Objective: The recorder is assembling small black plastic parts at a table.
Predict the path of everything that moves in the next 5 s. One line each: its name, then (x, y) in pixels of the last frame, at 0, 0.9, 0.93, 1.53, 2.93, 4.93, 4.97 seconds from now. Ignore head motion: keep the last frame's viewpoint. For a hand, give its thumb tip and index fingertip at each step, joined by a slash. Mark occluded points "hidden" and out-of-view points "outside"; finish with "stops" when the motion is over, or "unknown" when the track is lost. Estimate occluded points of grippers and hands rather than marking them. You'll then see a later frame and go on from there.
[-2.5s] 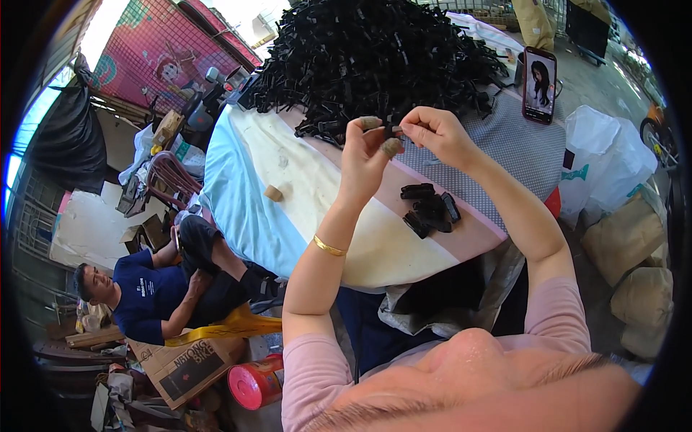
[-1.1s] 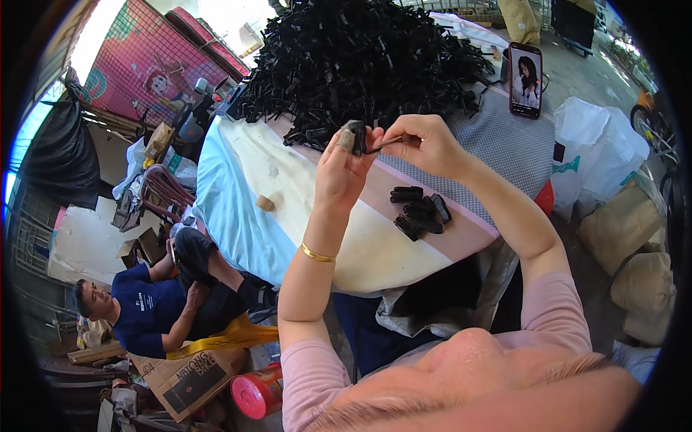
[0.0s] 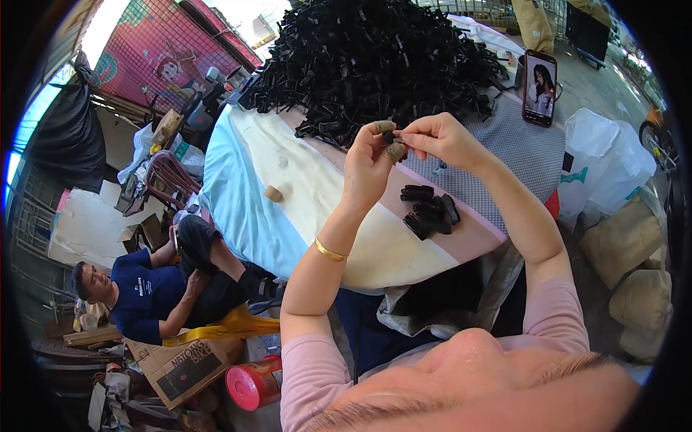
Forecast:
small metal hand tool: (398, 134) (416, 139) (417, 140) (408, 141) hidden hidden hidden
black plastic clip: (388, 136) (397, 162) (398, 163) (403, 181) stops
left hand: (399, 147)/(393, 128) (423, 189)/(421, 174) (423, 189)/(421, 175) (394, 146)/(381, 115) (395, 145)/(388, 135) stops
right hand: (405, 139)/(399, 144) (424, 137)/(416, 132) (423, 137)/(416, 133) (396, 149)/(396, 146) (397, 140)/(393, 145) (401, 143)/(402, 151) (401, 143)/(402, 151)

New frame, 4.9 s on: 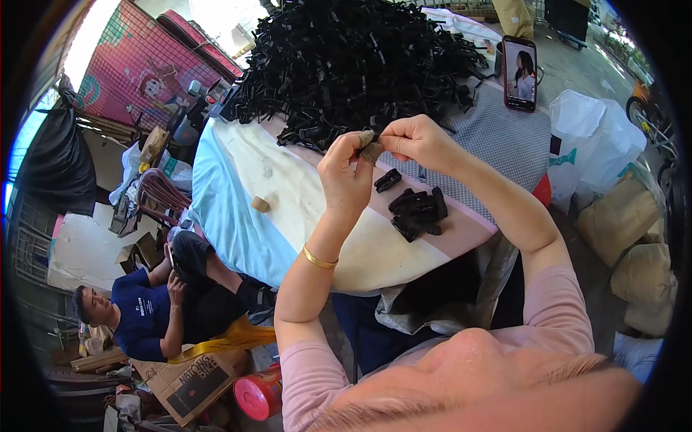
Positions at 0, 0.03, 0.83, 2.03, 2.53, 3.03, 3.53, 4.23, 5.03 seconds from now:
small metal hand tool: hidden hidden (392, 136) hidden hidden hidden (387, 138) (382, 137) (424, 113)
black plastic clip: (374, 138) (375, 138) (392, 187) stops
black plastic clip: hidden hidden (365, 125) (370, 135) (372, 134) (371, 137) (355, 137) (369, 137) (374, 137)
left hand: (375, 147)/(366, 136) (374, 147)/(365, 136) (363, 136)/(372, 126) (379, 143)/(370, 135) (380, 144)/(371, 138) (373, 146)/(364, 139) (342, 132)/(350, 119) (381, 148)/(374, 128) (382, 151)/(371, 140)
right hand: (381, 142)/(383, 150) (381, 142)/(383, 150) (387, 145)/(380, 138) (383, 137)/(383, 142) (383, 137)/(384, 144) (379, 140)/(380, 150) (380, 150)/(380, 137) (383, 133)/(381, 142) (385, 131)/(387, 128)

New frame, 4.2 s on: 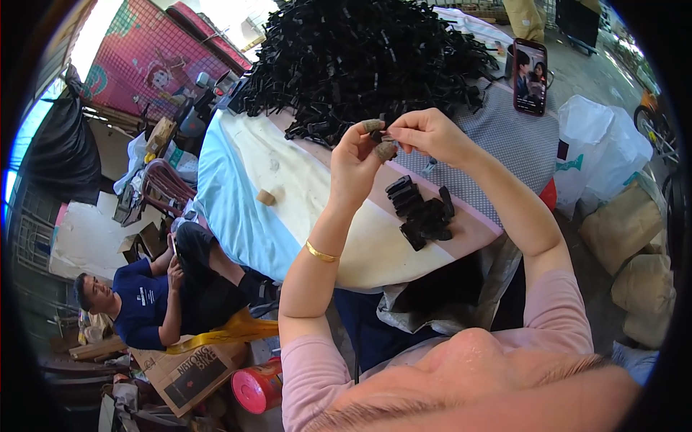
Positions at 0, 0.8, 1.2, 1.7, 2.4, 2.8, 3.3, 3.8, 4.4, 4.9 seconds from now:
small metal hand tool: (389, 136) (431, 113) (446, 105) (423, 99) (401, 117) hidden hidden hidden (397, 141) (402, 133)
black plastic clip: (376, 135) (381, 136) (395, 176) (398, 185) stops
black plastic clip: hidden hidden hidden (401, 111) (373, 132) (379, 131) (381, 131) (379, 136) (356, 134) (379, 139)
left hand: (387, 146)/(381, 126) (388, 149)/(378, 139) (405, 181)/(401, 170) (380, 133)/(383, 127) (376, 142)/(366, 127) (386, 143)/(375, 133) (385, 144)/(378, 132) (382, 145)/(375, 138) (341, 129)/(352, 119) (390, 151)/(380, 127)
right hand: (390, 132)/(388, 140) (392, 130)/(394, 126) (442, 119)/(449, 109) (415, 108)/(411, 100) (403, 119)/(397, 116) (390, 135)/(390, 141) (392, 135)/(391, 141) (387, 137)/(385, 145) (386, 153)/(387, 141) (385, 136)/(387, 139)

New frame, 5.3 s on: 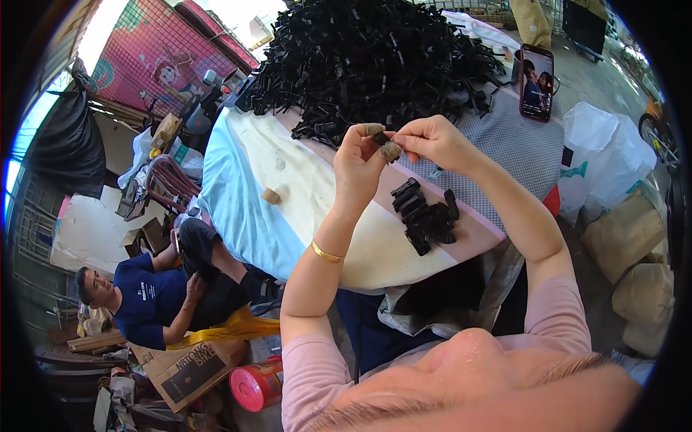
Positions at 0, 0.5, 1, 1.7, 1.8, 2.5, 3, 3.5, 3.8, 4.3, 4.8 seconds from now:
small metal hand tool: (415, 129) (418, 123) (413, 141) (419, 116) (420, 108) hidden hidden (404, 131) (415, 130) hidden hidden
black plastic clip: (381, 138) (390, 153) (400, 169) stops
black plastic clip: hidden hidden hidden (400, 129) (406, 126) (398, 145) (389, 131) (379, 126) (382, 139) stops
left hand: (392, 145)/(381, 131) (399, 164)/(393, 145) (395, 162)/(388, 143) (391, 143)/(374, 116) (391, 145)/(387, 122) (398, 152)/(400, 148) (393, 144)/(385, 133) (378, 133)/(374, 127) (370, 134)/(375, 118) (393, 145)/(385, 128) (391, 144)/(382, 135)
right hand: (396, 139)/(392, 148) (411, 132)/(410, 125) (416, 157)/(417, 144) (406, 127)/(405, 119) (414, 119)/(411, 117) (405, 143)/(400, 136) (401, 136)/(398, 141) (397, 137)/(398, 139) (400, 142)/(403, 132) (396, 136)/(395, 143) (394, 135)/(391, 144)

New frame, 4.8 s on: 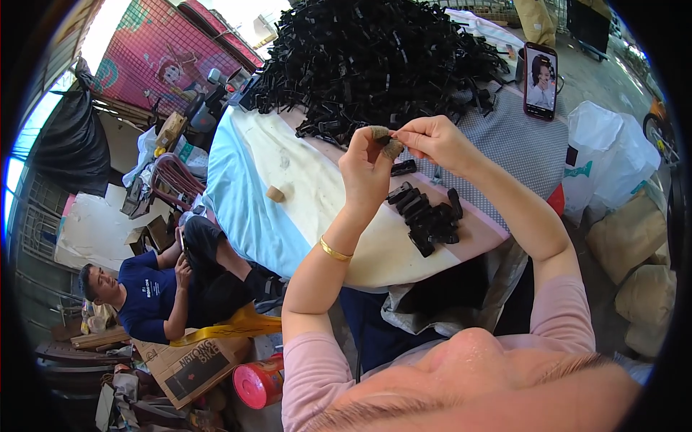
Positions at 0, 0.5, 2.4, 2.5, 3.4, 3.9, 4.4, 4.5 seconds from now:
small metal hand tool: hidden hidden (409, 138) (412, 137) (401, 133) (426, 137) (443, 140) (436, 134)
black plastic clip: hidden hidden (393, 147) (397, 146) (391, 130) (391, 136) (419, 185) (423, 184)
left hand: (395, 143)/(385, 134) (423, 182)/(425, 162) (406, 157)/(384, 119) (409, 161)/(388, 119) (394, 142)/(392, 133) (393, 145)/(387, 135) (420, 186)/(421, 172) (420, 182)/(419, 159)
right hand: (397, 134)/(394, 143) (436, 129)/(428, 120) (401, 145)/(402, 137) (404, 146)/(404, 137) (410, 128)/(407, 134) (404, 137)/(403, 145) (450, 138)/(435, 133) (443, 137)/(431, 128)

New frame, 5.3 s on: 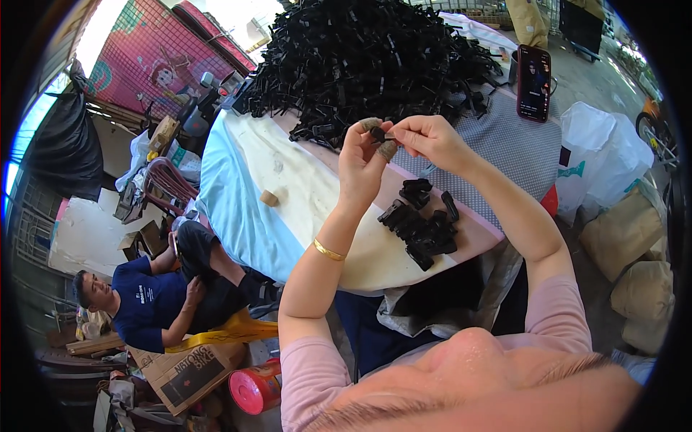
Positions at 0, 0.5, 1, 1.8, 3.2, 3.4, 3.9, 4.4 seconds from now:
small metal hand tool: (389, 138) (399, 133) (408, 129) hidden (446, 104) (416, 122) (401, 130) (407, 129)
black plastic clip: (377, 133) (380, 139) (402, 148) (388, 135) (415, 187) stops
black plastic clip: hidden hidden hidden hidden (429, 111) (399, 125) (380, 134) (382, 139)
left hand: (390, 144)/(378, 124) (389, 144)/(379, 134) (402, 172)/(387, 123) (390, 145)/(383, 139) (406, 163)/(397, 135) (402, 157)/(379, 108) (399, 148)/(377, 121) (395, 146)/(381, 132)
right hand: (396, 131)/(389, 138) (392, 139)/(386, 146) (399, 141)/(398, 134) (400, 137)/(397, 142) (450, 110)/(449, 107) (411, 132)/(415, 135) (401, 126)/(402, 142) (398, 140)/(393, 146)

